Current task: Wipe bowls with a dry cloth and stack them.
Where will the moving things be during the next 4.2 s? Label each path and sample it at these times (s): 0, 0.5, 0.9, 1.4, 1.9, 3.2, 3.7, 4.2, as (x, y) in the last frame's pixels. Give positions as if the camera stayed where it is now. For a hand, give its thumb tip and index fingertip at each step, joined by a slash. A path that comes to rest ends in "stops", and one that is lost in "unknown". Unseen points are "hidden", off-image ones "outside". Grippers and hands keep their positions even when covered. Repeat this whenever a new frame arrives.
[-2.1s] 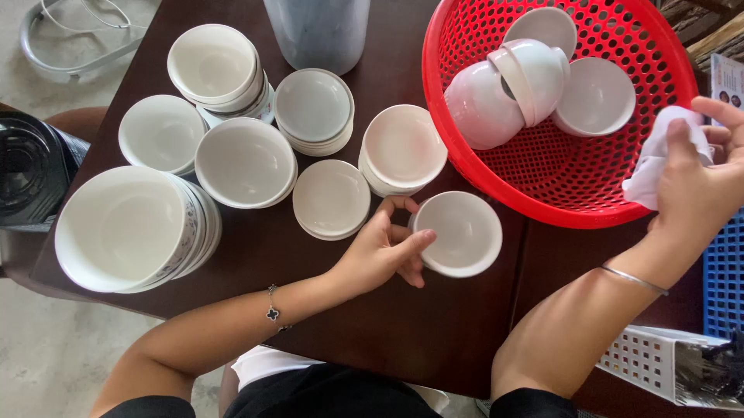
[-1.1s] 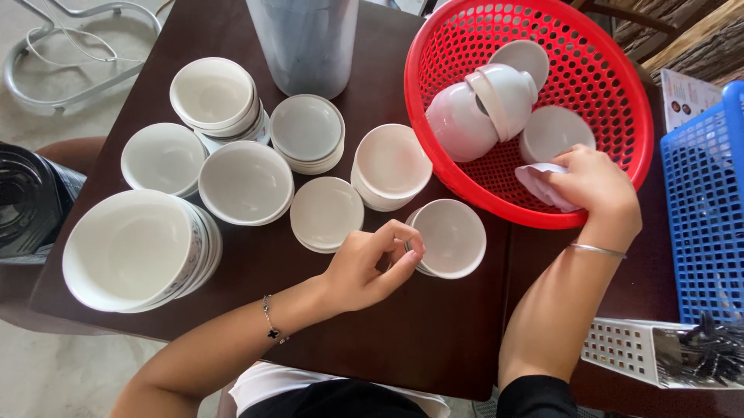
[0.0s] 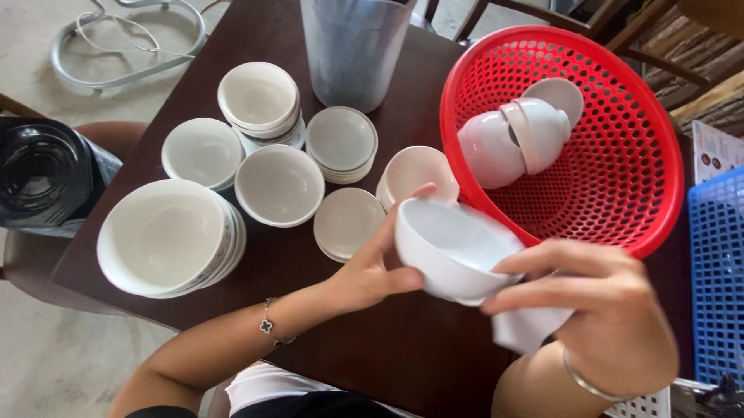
white cloth: (529, 325) (525, 264) (452, 264) (431, 292) (438, 269) (471, 278) (437, 251) (402, 265)
white ceramic bowl: (456, 250) (425, 286) (418, 276) (401, 233) (395, 215) (407, 245) (392, 206) (395, 192)
left hand: (421, 281)/(431, 185) (374, 282)/(451, 214) (378, 287)/(441, 202) (355, 248)/(413, 168) (357, 237)/(398, 149) (371, 251)/(427, 176) (363, 245)/(381, 139) (420, 252)/(380, 166)
right hand: (537, 313)/(501, 298) (506, 242)/(534, 244) (450, 259)/(464, 245) (421, 337)/(450, 310) (451, 305)/(448, 270) (478, 289)/(484, 285) (496, 325)/(433, 257) (499, 362)/(411, 265)

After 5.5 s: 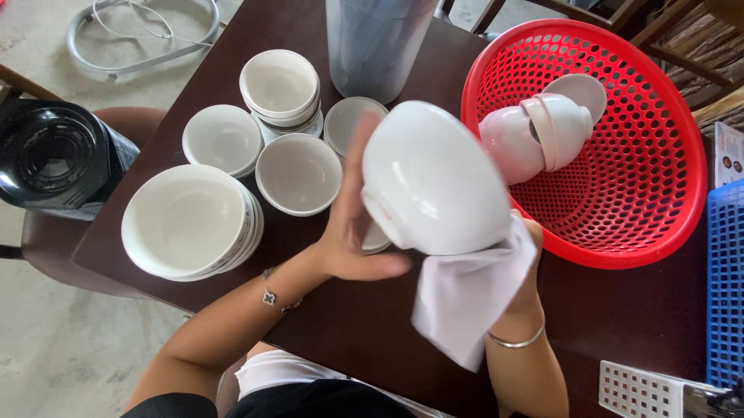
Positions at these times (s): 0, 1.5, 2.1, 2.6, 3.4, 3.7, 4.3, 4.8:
white cloth: (471, 290) (497, 311) (483, 318) (481, 317) (476, 281) (497, 255) (464, 276) (523, 294)
white ceramic bowl: (435, 180) (472, 253) (441, 232) (445, 230) (434, 210) (437, 177) (449, 208) (436, 235)
left hand: (403, 268)/(363, 127) (441, 268)/(466, 235) (444, 304)/(362, 154) (438, 265)/(402, 150) (423, 216)/(403, 154) (409, 226)/(385, 123) (430, 248)/(446, 225) (429, 279)/(421, 177)
right hand: (486, 228)/(470, 214) (489, 296)/(500, 272) (447, 281)/(476, 267) (452, 281)/(467, 254) (451, 248)/(459, 211) (465, 234)/(504, 178) (441, 263)/(458, 234) (489, 258)/(489, 246)

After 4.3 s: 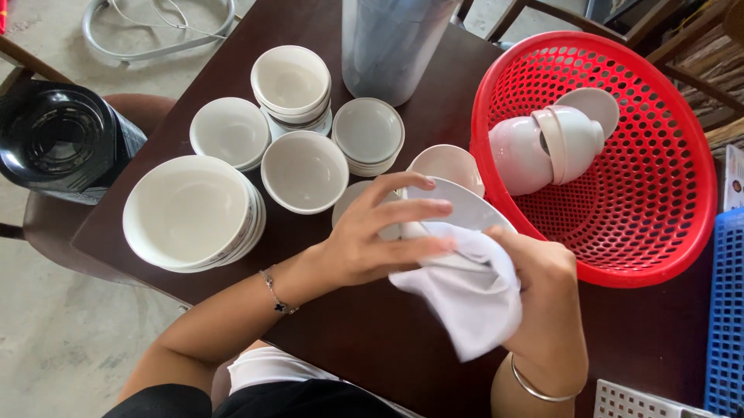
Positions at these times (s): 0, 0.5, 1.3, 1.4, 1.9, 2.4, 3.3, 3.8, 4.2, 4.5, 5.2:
white cloth: (467, 290) (528, 313) (495, 277) (499, 278) (490, 278) (389, 349) (377, 286) (394, 275) (376, 254) (372, 308) (406, 286)
white ceramic bowl: (456, 221) (441, 247) (434, 254) (434, 258) (418, 263) (380, 282) (396, 243) (411, 242) (408, 238) (395, 233) (406, 219)
left hand: (435, 259)/(452, 239) (432, 291)/(429, 187) (437, 298)/(424, 229) (426, 310)/(411, 246) (423, 290)/(409, 275) (351, 248)/(376, 268) (338, 171)/(396, 172) (370, 208)/(397, 197) (358, 218)/(382, 203) (358, 245)/(368, 219) (394, 244)/(416, 204)
right hand: (445, 276)/(463, 247) (494, 274)/(495, 262) (476, 232)/(491, 231) (474, 233)/(489, 231) (443, 244)/(467, 241) (398, 345)/(389, 302) (410, 325)/(388, 300) (419, 293)/(414, 241) (365, 313)/(362, 256) (378, 326)/(381, 265) (388, 334)/(374, 323)

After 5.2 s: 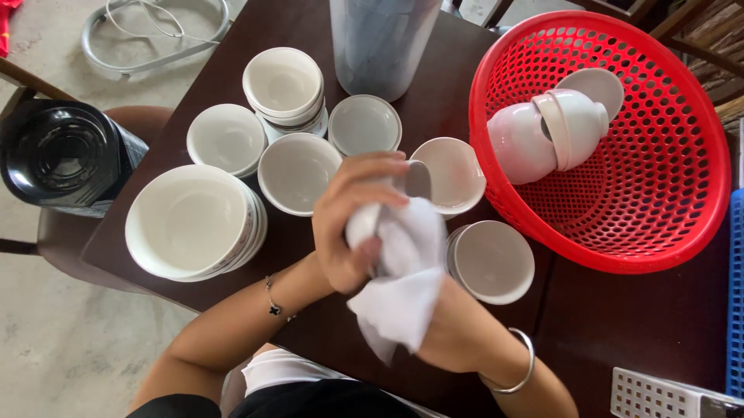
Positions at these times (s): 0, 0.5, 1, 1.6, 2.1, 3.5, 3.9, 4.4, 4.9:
white cloth: (401, 279) (399, 259) (445, 307) (561, 212) (437, 213) (393, 261) (486, 274) (481, 246) (398, 275)
white ceramic bowl: (389, 211) (387, 226) (403, 250) (445, 212) (434, 209) (435, 191) (412, 173) (414, 227) (419, 191)
left hand: (379, 237)/(400, 196) (362, 163)/(396, 162) (385, 172)/(450, 183) (370, 205)/(420, 206) (389, 189)/(442, 191) (374, 178)/(410, 178) (337, 142)/(391, 137) (369, 167)/(416, 187) (359, 165)/(410, 167)
right hand: (385, 327)/(371, 317) (422, 268)/(390, 246) (447, 306)/(434, 284) (444, 258)/(440, 213) (429, 237)/(415, 195) (411, 295)/(377, 247) (493, 292)/(472, 244) (451, 271)/(460, 194) (416, 308)/(372, 253)

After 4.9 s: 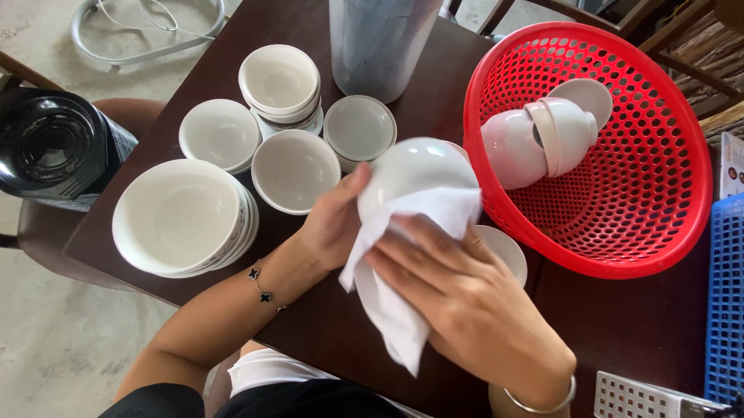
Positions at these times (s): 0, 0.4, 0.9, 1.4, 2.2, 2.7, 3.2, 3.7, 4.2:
white cloth: (398, 273) (428, 319) (418, 315) (483, 296) (602, 171) (585, 183) (554, 191) (571, 194) (551, 212)
white ceramic bowl: (418, 192) (411, 199) (409, 203) (414, 245) (415, 294) (405, 288) stops
bluish-white ceramic bowl: (570, 134) (570, 134) (570, 134) (570, 134) (570, 134) (570, 134) (570, 134) (567, 151) (564, 148)
left hand: (360, 165)/(410, 168) (347, 158)/(403, 160) (357, 156)/(406, 164) (398, 234)/(399, 234) (406, 353)/(393, 327) (383, 367)/(389, 317) (415, 339)/(420, 301) (415, 315)/(421, 292) (419, 311)/(421, 291)
right hand: (415, 305)/(373, 251) (453, 342)/(403, 276) (441, 328)/(402, 263) (509, 291)/(488, 250) (611, 160)/(620, 143) (613, 182)/(593, 164) (555, 178)/(597, 129) (584, 175)/(593, 158) (557, 215)/(593, 132)

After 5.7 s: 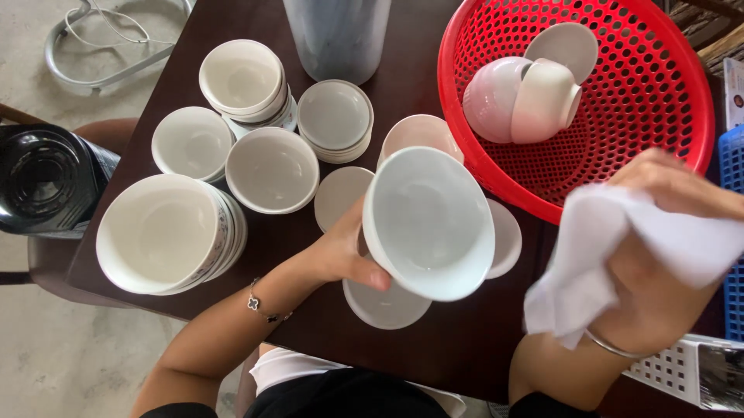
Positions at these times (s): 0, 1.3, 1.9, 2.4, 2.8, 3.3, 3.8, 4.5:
white cloth: (599, 255) (466, 269) (432, 227) (411, 206) (414, 247) (424, 230) (414, 210) (466, 231)
bluish-white ceramic bowl: (429, 223) (401, 173) (403, 169) (379, 182) (386, 193) (389, 170) (386, 165) (406, 170)
left hand: (384, 286)/(417, 182) (398, 261)/(367, 127) (416, 256)/(357, 124) (405, 208)/(330, 169) (411, 211)/(360, 201) (432, 230)/(353, 137) (422, 216)/(356, 145) (397, 215)/(393, 212)
right hand: (583, 229)/(591, 219) (584, 411)/(444, 277) (418, 278)/(411, 248) (364, 251)/(389, 233) (350, 300)/(383, 214) (474, 318)/(410, 238) (398, 255)/(365, 198) (386, 248)/(410, 199)

